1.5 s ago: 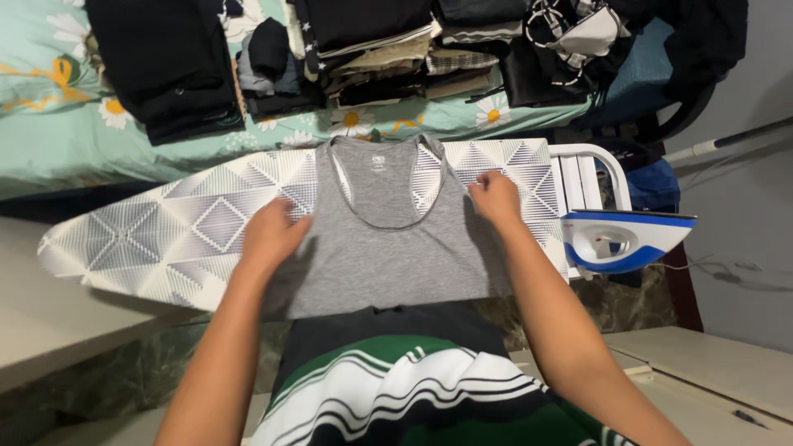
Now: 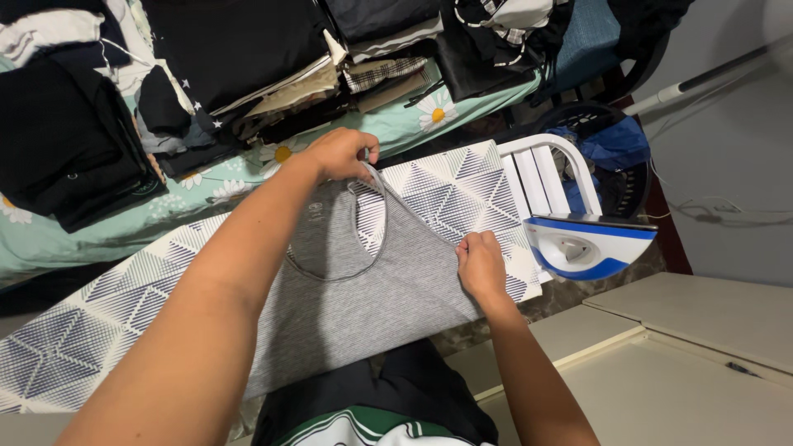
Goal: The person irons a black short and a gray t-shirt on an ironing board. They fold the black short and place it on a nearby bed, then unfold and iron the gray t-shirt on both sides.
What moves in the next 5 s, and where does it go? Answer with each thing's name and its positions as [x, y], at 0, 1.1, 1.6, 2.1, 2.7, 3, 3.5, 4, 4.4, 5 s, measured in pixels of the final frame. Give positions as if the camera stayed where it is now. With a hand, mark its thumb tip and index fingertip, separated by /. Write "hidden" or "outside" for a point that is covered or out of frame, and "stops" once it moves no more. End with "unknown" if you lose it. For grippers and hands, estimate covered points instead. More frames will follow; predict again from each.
blue and white iron: [586, 245] [586, 245] [586, 245] [586, 245] [586, 245] [586, 245] [576, 253] [435, 297] [404, 228] [438, 285]
left hand: [368, 182]/[367, 165] [366, 175]/[366, 164] [367, 180]/[372, 163] [365, 174]/[375, 165] [364, 161]/[376, 146] [387, 167]/[359, 168] [380, 164]/[371, 160] [260, 236]/[219, 221] [233, 340]/[208, 346] [219, 349]/[212, 356]
right hand: [457, 248]/[465, 247] [460, 249]/[467, 243] [458, 251]/[466, 239] [459, 252]/[467, 240] [482, 264]/[491, 252] [564, 288]/[600, 292] [571, 287]/[587, 275] [439, 301]/[448, 276] [401, 217]/[420, 204] [443, 282]/[450, 259]

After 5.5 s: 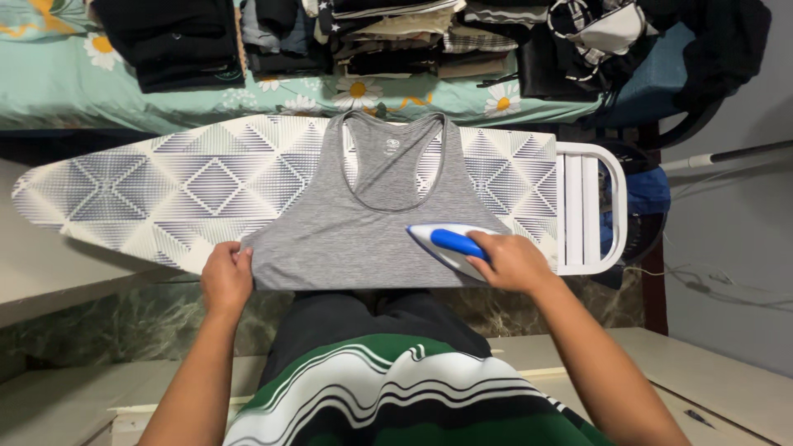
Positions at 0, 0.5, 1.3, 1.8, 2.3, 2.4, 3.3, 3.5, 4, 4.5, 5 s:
gray tank top: [382, 223] [381, 219] [384, 224] [384, 228] [362, 227] [362, 227] [344, 225] [343, 226] [370, 221] [382, 221] [381, 226]
blue and white iron: [458, 250] [435, 229] [433, 199] [426, 189] [412, 192] [411, 180] [330, 255] [280, 267] [307, 262] [276, 273] [333, 218]
left hand: [247, 250]/[236, 250] [255, 239]/[234, 232] [353, 127]/[351, 108] [354, 122]/[341, 105] [234, 245]/[205, 232] [231, 257]/[205, 251] [237, 250]/[228, 257] [215, 244]/[214, 248] [251, 298]/[250, 293] [238, 295]/[240, 295] [280, 280]/[265, 241]
right hand: [470, 257]/[468, 234] [441, 229]/[446, 207] [435, 194]/[447, 182] [428, 184]/[444, 174] [414, 185]/[432, 174] [409, 170]/[428, 160] [337, 263]/[333, 238] [283, 282]/[283, 258] [310, 276]/[304, 249] [285, 287]/[278, 263] [329, 213]/[348, 197]

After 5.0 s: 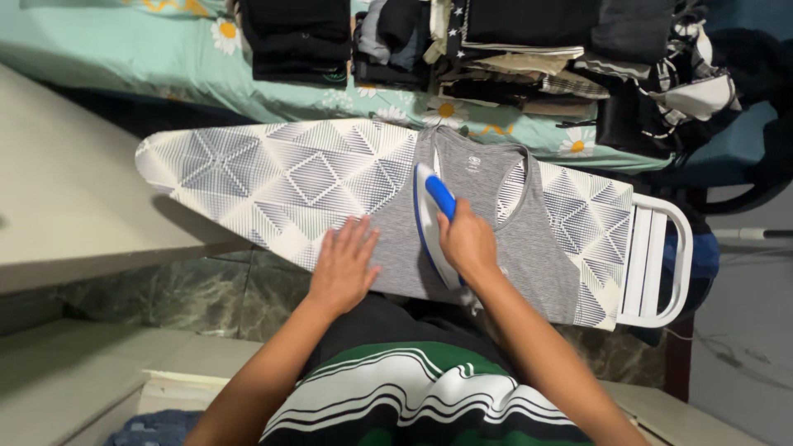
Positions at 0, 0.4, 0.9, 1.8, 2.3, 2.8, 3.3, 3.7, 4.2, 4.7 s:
gray tank top: [468, 235] [468, 235] [468, 235] [468, 235] [468, 235] [468, 235] [468, 235] [468, 235] [468, 235] [447, 226]
blue and white iron: [440, 221] [452, 186] [508, 222] [552, 237] [558, 250] [562, 240] [553, 275] [586, 292] [520, 263] [457, 260]
left hand: [379, 270]/[374, 231] [391, 277]/[386, 233] [391, 275]/[387, 231] [472, 259]/[468, 216] [472, 262]/[468, 218] [471, 263]/[469, 218] [473, 262]/[470, 216] [472, 269]/[467, 216] [385, 248]/[357, 219] [319, 238]/[312, 241]
right hand: [440, 216]/[458, 204] [453, 176]/[473, 168] [513, 215]/[531, 210] [560, 228]/[572, 226] [564, 244]/[577, 242] [565, 234]/[580, 229] [556, 287]/[561, 271] [591, 303]/[594, 283] [526, 277]/[528, 257] [461, 270]/[462, 251]

